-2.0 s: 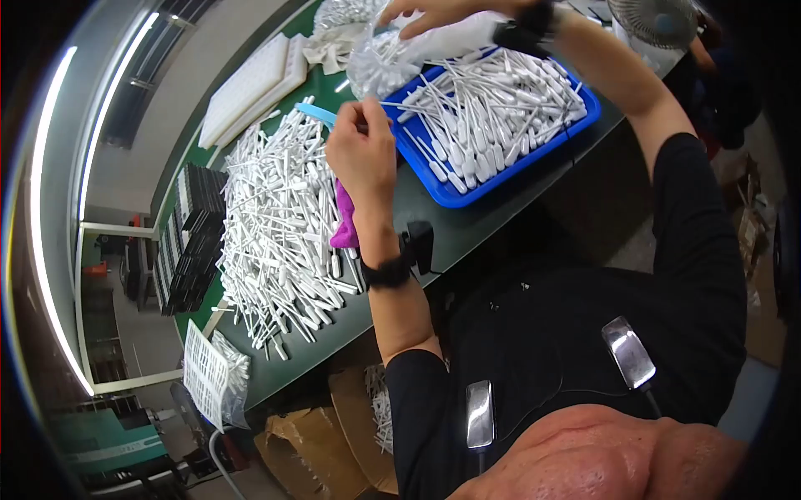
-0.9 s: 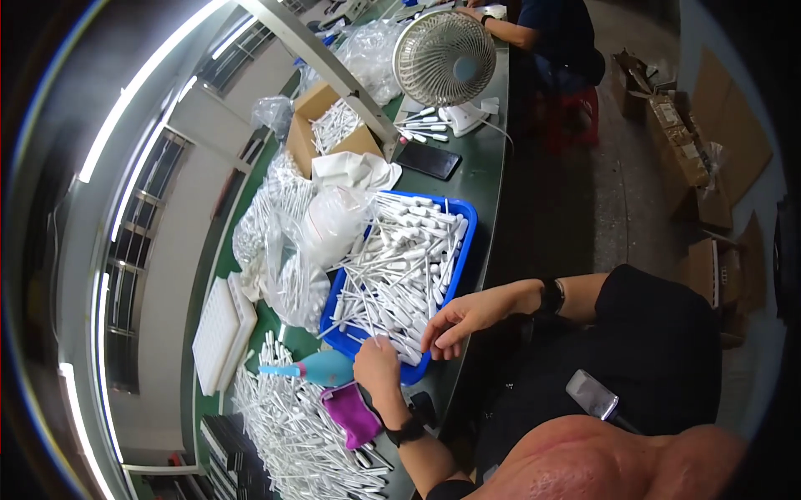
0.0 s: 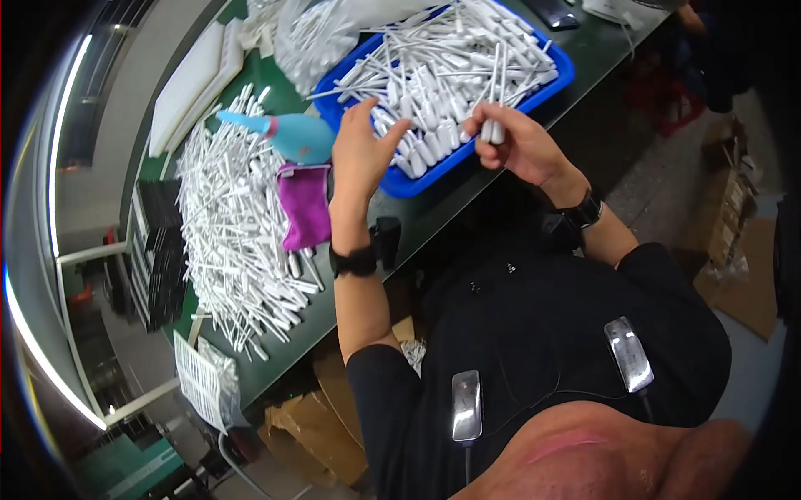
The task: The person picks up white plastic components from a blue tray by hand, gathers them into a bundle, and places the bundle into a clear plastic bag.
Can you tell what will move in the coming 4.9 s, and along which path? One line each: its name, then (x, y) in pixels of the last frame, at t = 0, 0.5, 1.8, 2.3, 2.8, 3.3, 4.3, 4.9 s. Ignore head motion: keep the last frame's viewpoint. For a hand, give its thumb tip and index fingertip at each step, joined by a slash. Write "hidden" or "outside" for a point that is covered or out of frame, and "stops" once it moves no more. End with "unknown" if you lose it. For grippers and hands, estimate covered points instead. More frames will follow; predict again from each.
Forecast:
bundle of white plastic components: (494, 115) (492, 122) (483, 130) (465, 134) (476, 133) (470, 133) (476, 125) (471, 134)
left hand: (401, 122)/(374, 100) (378, 111)/(364, 110) (387, 102)/(371, 107) (421, 138)/(400, 142) (416, 161)/(396, 173) (400, 161)/(384, 170) (417, 139)/(400, 147) (428, 144)/(415, 154)
right hand: (481, 112)/(464, 121) (474, 117)/(456, 120) (465, 127)/(434, 122) (453, 127)/(426, 134) (465, 122)/(451, 132) (461, 122)/(440, 124) (470, 112)/(446, 111) (454, 135)/(442, 126)

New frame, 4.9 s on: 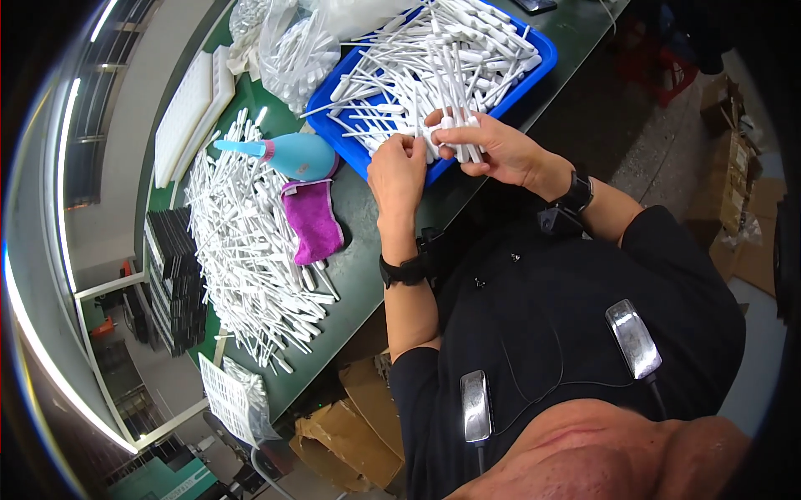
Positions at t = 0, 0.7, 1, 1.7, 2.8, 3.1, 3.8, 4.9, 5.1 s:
clear plastic bag: (298, 57) (298, 57) (298, 57) (298, 57) (298, 57) (298, 57) (287, 53) (287, 42) (296, 30)
bundle of white plastic components: (461, 125) (459, 120) (452, 126) (473, 105) (450, 120) (448, 71) (307, 63) hidden hidden
left hand: (422, 141)/(411, 152) (405, 121)/(411, 131) (423, 110)/(417, 106) (386, 127)/(390, 117) (433, 135)/(429, 120) (400, 116)/(394, 86) (258, 77)/(273, 72) (250, 53)/(255, 55) (258, 46)/(260, 48)
right hand: (443, 129)/(431, 121) (442, 123)/(429, 126) (443, 135)/(434, 147) (460, 100)/(454, 110) (446, 132)/(448, 136) (441, 108)/(428, 104) (333, 57)/(301, 62) (287, 80)/(284, 80) (292, 69)/(290, 70)

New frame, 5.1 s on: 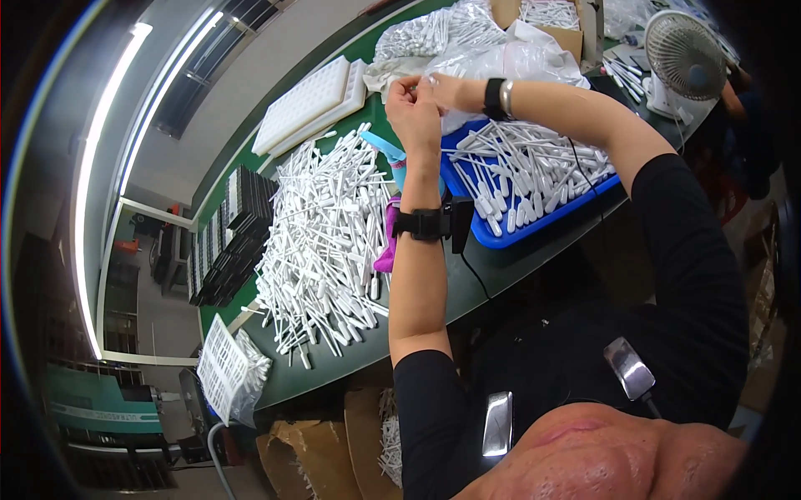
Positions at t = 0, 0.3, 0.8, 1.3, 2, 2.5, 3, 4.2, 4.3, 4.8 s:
clear plastic bag: (456, 80) (457, 90) (454, 99) stops
bundle of white plastic components: hidden hidden hidden hidden hidden (524, 210) (544, 206) (548, 215) (548, 216) (552, 210)
left hand: (424, 77)/(423, 80) (413, 75)/(414, 77) (465, 164)/(461, 164) (506, 226)/(488, 216) (496, 215)/(479, 185) (506, 204)/(492, 171) (487, 196)/(474, 199) (473, 184)/(470, 180) (476, 186)/(474, 181) (490, 201)/(495, 194)
right hand: (423, 111)/(420, 110) (438, 131)/(431, 129) (558, 173)/(531, 147) (572, 243)/(558, 239) (547, 238)/(528, 233) (536, 206)/(510, 209) (540, 195)/(531, 204) (536, 205)/(528, 213) (538, 207)/(530, 216) (545, 201)/(530, 205)

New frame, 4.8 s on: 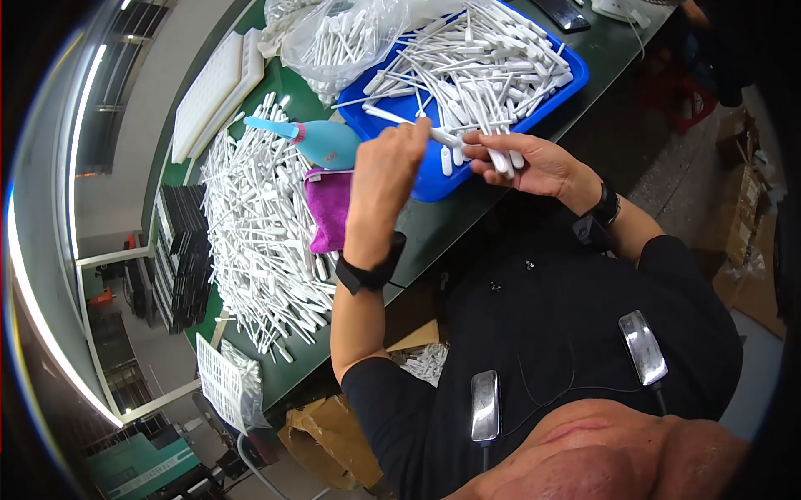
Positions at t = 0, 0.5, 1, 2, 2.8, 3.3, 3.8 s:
bundle of white plastic components: (496, 142) (482, 145) (494, 145) (510, 135) (477, 128) (478, 130) (507, 104)
left hand: (418, 144)/(423, 135) (457, 149)/(454, 127) (429, 120)/(434, 111) (430, 143)/(420, 142) (420, 115)/(424, 118) (440, 128)/(433, 118) (455, 156)/(430, 156)
right hand: (484, 133)/(467, 139) (479, 139)/(461, 147) (484, 135)/(466, 144) (502, 121)/(488, 129) (459, 127)/(452, 125) (470, 152)/(466, 144) (497, 94)/(487, 102)

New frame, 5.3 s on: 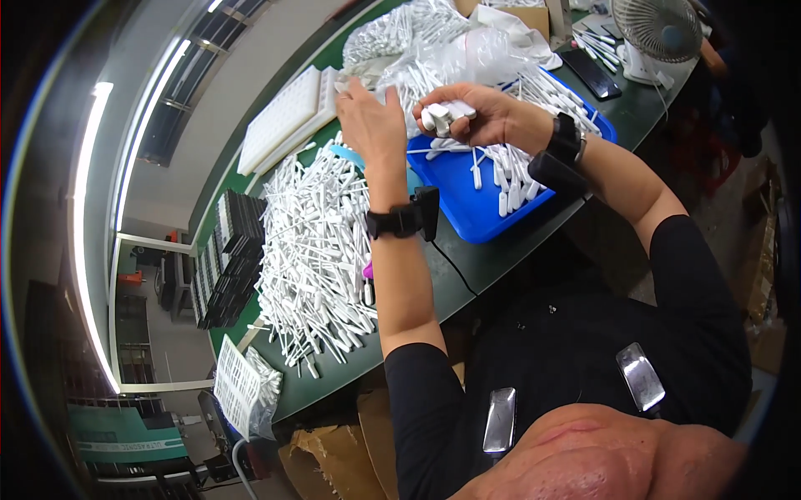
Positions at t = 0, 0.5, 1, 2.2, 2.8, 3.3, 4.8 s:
bundle of white plastic components: (448, 115) (458, 144) hidden hidden hidden hidden hidden
left hand: (384, 91)/(357, 83) (382, 79)/(383, 98) (406, 84)/(402, 96) (505, 178)/(478, 182) (480, 194)/(459, 190) (503, 196)/(481, 193) (469, 163)/(474, 154)
right hand: (425, 98)/(416, 113) (430, 128)/(424, 143) (400, 108)/(395, 102) (547, 176)/(539, 185) (520, 186)/(501, 186) (552, 163)/(538, 169) (543, 179)/(524, 182)

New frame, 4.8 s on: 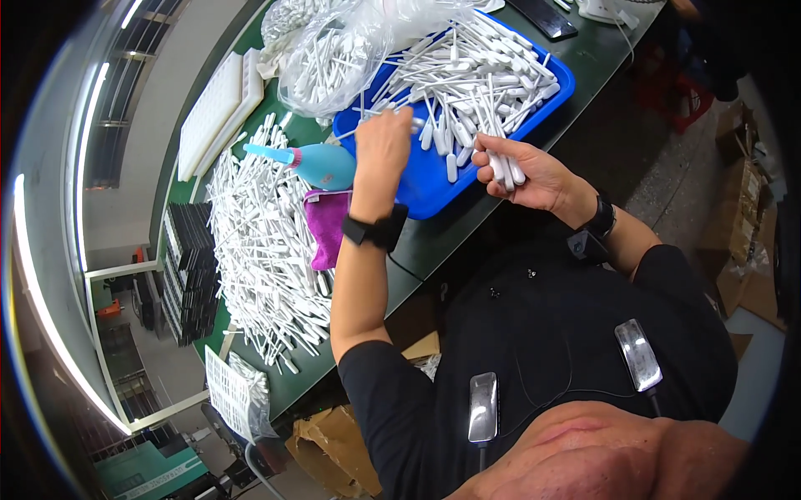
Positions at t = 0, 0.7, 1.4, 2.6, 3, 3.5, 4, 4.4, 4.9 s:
bundle of white plastic components: (501, 152) (480, 158) (481, 156) (453, 159) (477, 149) (482, 153) (462, 159) (472, 158) (469, 134)
left hand: (403, 127)/(407, 117) (412, 147)/(400, 119) (420, 139)/(408, 136) (430, 120)/(428, 125) (376, 120)/(373, 120) (403, 120)/(396, 119) (420, 157)/(428, 135) (447, 158)/(442, 116) (412, 149)/(393, 107)
right hand: (488, 138)/(467, 144) (469, 148)/(451, 153) (464, 143)/(459, 155) (434, 140)/(428, 154) (458, 129)/(447, 139) (464, 132)/(454, 141) (447, 140)/(438, 157) (456, 130)/(449, 144) (448, 112)/(435, 125)

